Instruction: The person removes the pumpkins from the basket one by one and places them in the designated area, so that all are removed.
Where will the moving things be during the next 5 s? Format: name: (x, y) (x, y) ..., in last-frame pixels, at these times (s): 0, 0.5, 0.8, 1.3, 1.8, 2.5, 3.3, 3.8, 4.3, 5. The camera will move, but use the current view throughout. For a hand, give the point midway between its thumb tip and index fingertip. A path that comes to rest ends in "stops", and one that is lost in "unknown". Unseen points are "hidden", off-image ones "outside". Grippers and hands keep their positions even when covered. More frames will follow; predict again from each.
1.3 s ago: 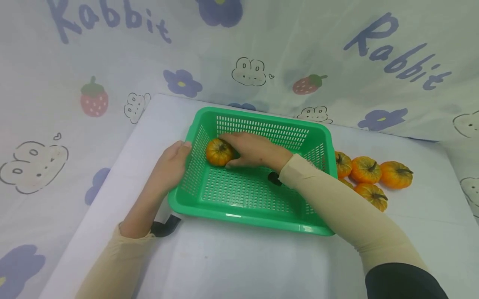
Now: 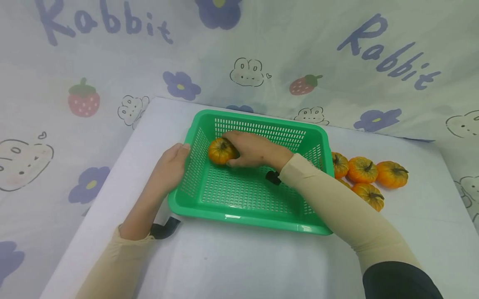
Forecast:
small orange pumpkin: (221, 151) (222, 149) (221, 150) (219, 150) (222, 152) (263, 168) (330, 178) (380, 181) (411, 192) (403, 199)
right hand: (219, 151) (219, 149) (218, 149) (217, 151) (220, 153) (263, 170) (332, 180) (385, 184) (417, 195) (410, 203)

